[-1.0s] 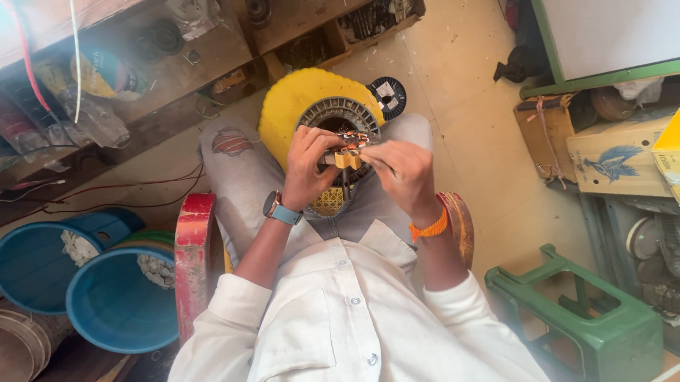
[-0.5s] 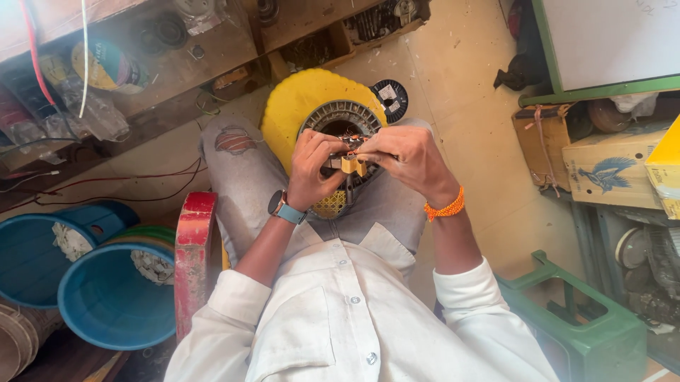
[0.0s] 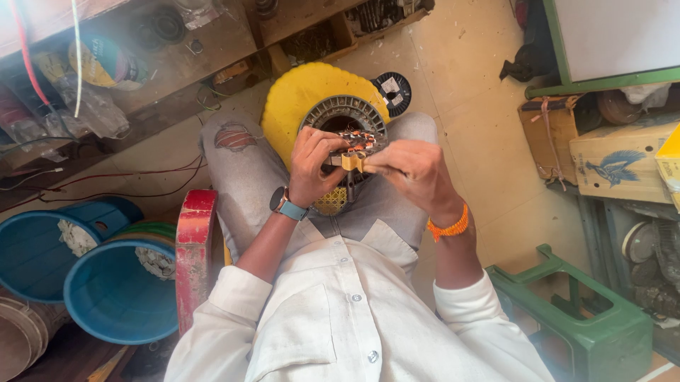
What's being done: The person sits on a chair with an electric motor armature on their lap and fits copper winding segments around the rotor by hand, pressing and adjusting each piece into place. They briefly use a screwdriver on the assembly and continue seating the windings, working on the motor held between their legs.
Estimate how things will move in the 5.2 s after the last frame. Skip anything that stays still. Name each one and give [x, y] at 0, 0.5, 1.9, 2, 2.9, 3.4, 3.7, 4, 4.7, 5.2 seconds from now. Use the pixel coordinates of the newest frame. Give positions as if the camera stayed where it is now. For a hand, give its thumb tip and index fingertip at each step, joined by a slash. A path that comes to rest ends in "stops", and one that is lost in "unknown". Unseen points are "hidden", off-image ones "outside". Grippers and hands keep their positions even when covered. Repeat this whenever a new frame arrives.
left hand: [340, 163]/[344, 145] [338, 164]/[336, 123] [337, 171]/[333, 136] [341, 177]/[332, 133] [350, 193]/[338, 152] [343, 176]/[347, 157] [337, 165]/[345, 152] [343, 166]/[340, 145] [340, 147]/[334, 89] [339, 150]/[351, 121]
right hand: [368, 165]/[372, 159] [351, 113]/[352, 110] [350, 187]/[350, 185] [352, 184]/[352, 181] [375, 197]/[373, 195] [392, 196]/[396, 189] [383, 154]/[383, 151] [356, 107]/[359, 105] [343, 172]/[354, 171] [368, 182]/[370, 186]

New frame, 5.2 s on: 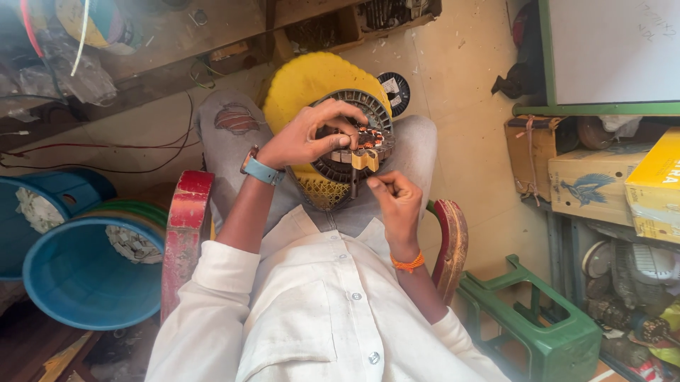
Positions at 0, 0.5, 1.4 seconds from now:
left hand: [349, 146]/[363, 118] [345, 162]/[357, 141] [345, 151]/[331, 116]
right hand: [369, 181]/[370, 185] [385, 183]/[386, 181] [354, 100]/[361, 99]

